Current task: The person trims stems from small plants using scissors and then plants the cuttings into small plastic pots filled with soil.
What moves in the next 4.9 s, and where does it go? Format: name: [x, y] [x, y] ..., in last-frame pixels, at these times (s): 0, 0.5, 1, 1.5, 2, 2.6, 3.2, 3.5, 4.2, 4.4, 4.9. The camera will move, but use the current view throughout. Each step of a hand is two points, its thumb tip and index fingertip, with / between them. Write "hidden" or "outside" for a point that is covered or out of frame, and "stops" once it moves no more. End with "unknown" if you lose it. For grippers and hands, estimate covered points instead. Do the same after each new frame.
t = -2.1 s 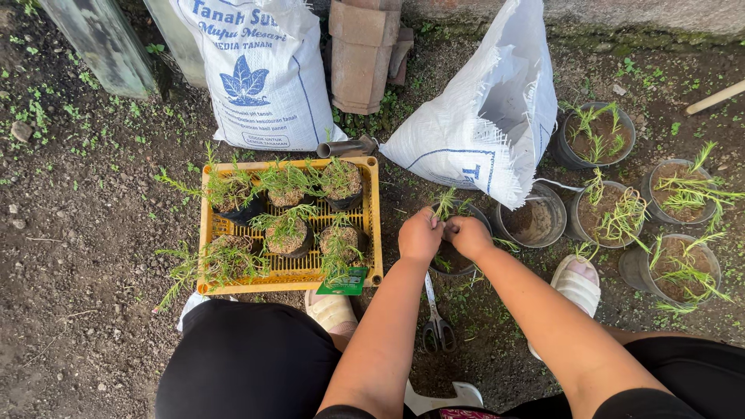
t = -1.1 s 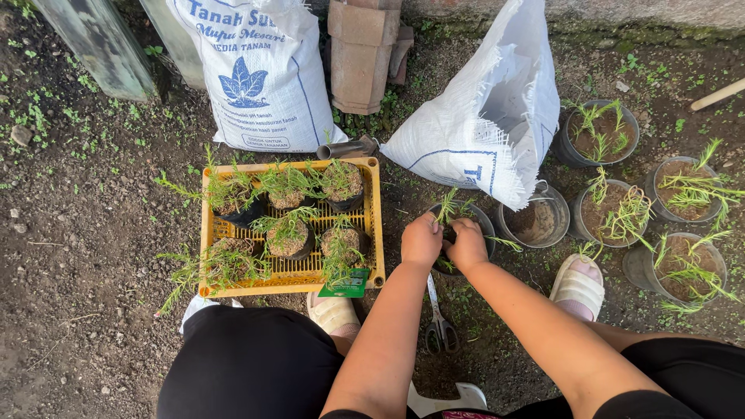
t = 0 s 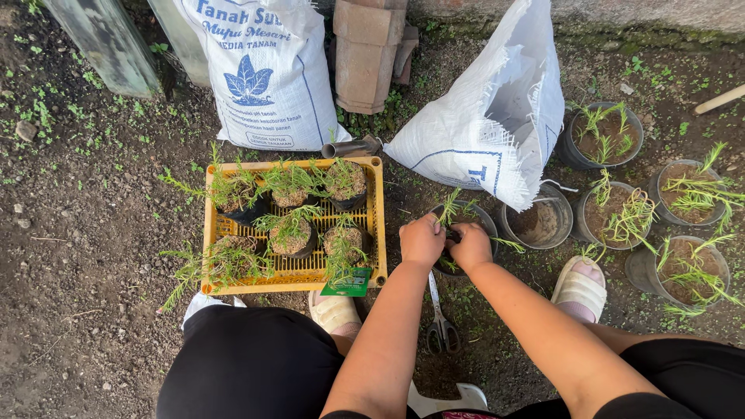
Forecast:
short leafy green cutting: [446, 211] [445, 212] [443, 209] [412, 201] [414, 203] [413, 204] [413, 204] [414, 205] [416, 203] [414, 204] [410, 204]
left hand: [442, 230]/[433, 233] [439, 230]/[431, 235] [441, 230]/[433, 234] [414, 223]/[412, 223] stops

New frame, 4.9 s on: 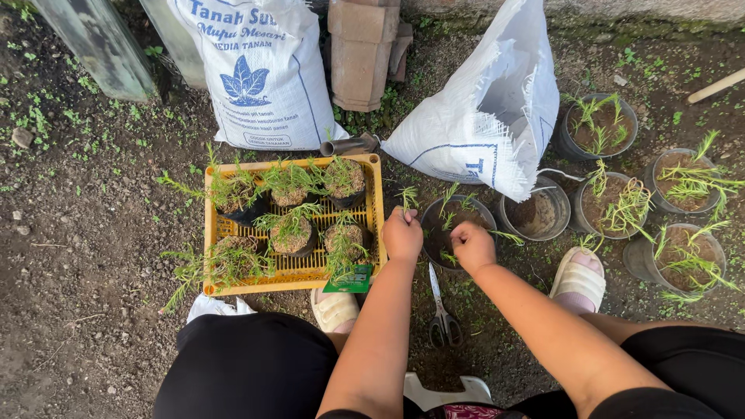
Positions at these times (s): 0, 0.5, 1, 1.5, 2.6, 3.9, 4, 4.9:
short leafy green cutting: [407, 199] [402, 198] [402, 199] [404, 193] [504, 224] [491, 227] [492, 227] [484, 235]
left hand: [410, 219]/[409, 220] [405, 218]/[403, 220] [405, 220]/[404, 220] [416, 210]/[408, 216] [504, 245]/[513, 232] [506, 259]/[505, 250] [502, 256]/[502, 249] [502, 254]/[502, 244]
right hand: [455, 240]/[457, 231] [467, 246]/[452, 235] [466, 252]/[451, 232] [458, 236]/[461, 227] [564, 222]/[561, 214] [522, 260]/[518, 261] [523, 254]/[519, 259] [526, 257]/[525, 259]

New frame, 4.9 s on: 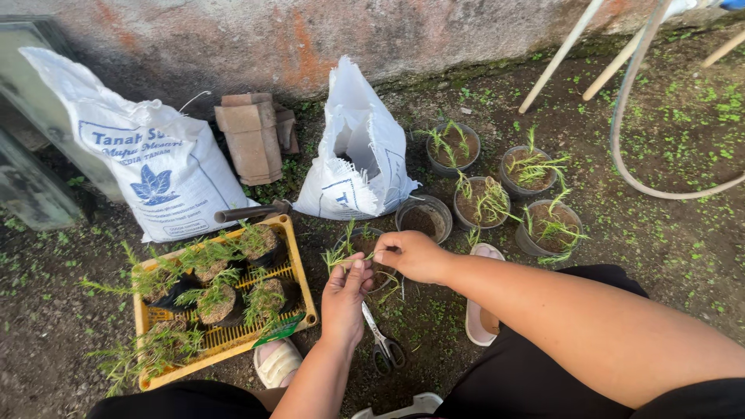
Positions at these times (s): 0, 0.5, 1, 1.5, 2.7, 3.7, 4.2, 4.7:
short leafy green cutting: [342, 253] [299, 249] [218, 263] [4, 336] outside [311, 246] [315, 248] [281, 256]
left hand: [359, 264]/[362, 256] [320, 250]/[325, 249] [230, 297]/[227, 289] [13, 369]/[16, 354] outside [328, 256]/[333, 253] [331, 259]/[334, 247] [304, 257]/[307, 255]
right hand: [377, 260]/[380, 262] [383, 268]/[379, 262] [380, 266]/[377, 262] [385, 256]/[385, 252] [386, 251]/[386, 246] [360, 247]/[355, 259] [363, 255]/[362, 266] [387, 252]/[385, 248]

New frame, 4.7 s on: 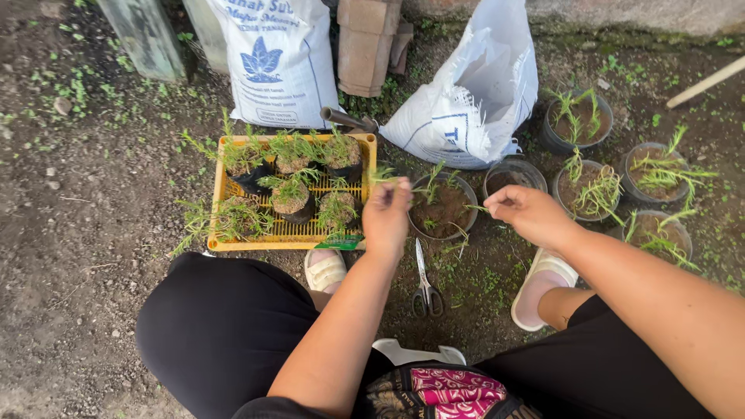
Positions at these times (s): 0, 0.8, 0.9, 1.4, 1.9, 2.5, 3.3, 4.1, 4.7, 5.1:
left hand: [408, 185]/[410, 185] [398, 173]/[400, 177] [398, 171]/[400, 174] [398, 167]/[400, 169] [393, 168]/[395, 169] stops
right hand: [494, 209]/[490, 205] [473, 222]/[472, 223] [472, 223]/[472, 221] [435, 249]/[432, 249] [476, 216]/[478, 219] [474, 232]/[479, 232] [433, 219]/[447, 206] [445, 236]/[444, 219] stops

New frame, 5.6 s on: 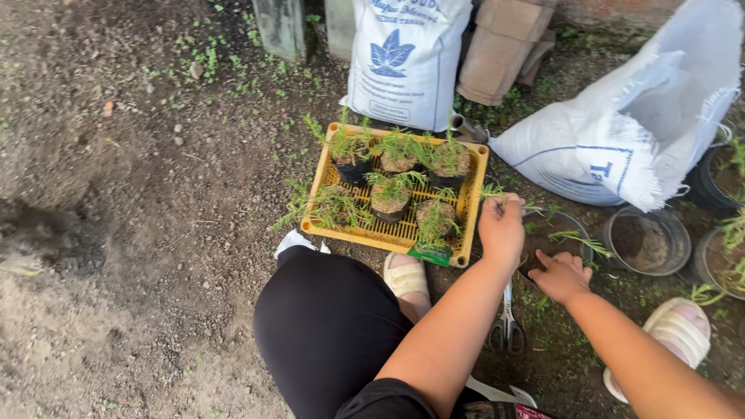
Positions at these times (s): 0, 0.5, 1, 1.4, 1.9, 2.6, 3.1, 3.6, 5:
short leafy green cutting: [497, 194] [497, 194] [489, 193] [488, 194] [488, 196] [488, 199] [491, 198] [491, 199] [539, 239]
left hand: [515, 198]/[514, 199] [513, 199]/[517, 202] [507, 196]/[506, 199] [506, 196]/[503, 201] [506, 198]/[505, 201] [507, 201]/[506, 204] [507, 201]/[508, 203] [508, 200]/[507, 202] [539, 253]/[530, 249]
right hand: [533, 272]/[539, 250] [523, 288]/[539, 251] [521, 284]/[540, 249] [520, 286]/[540, 251] [520, 287]/[542, 252] [524, 291]/[542, 255] [521, 290]/[541, 254] [523, 291]/[541, 254] [564, 253]/[561, 246]

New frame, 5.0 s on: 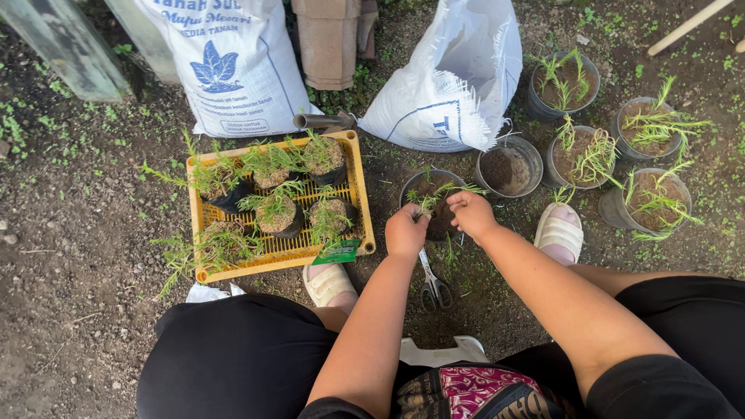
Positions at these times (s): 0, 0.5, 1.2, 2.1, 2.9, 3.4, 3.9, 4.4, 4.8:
right hand: [453, 206]/[449, 201] [458, 226]/[452, 219] [442, 214]/[442, 205] [436, 219]/[437, 204] [435, 222]/[427, 204] [438, 223]/[429, 211] [439, 223]/[432, 208] [441, 219]/[437, 210] [440, 217]/[437, 212]

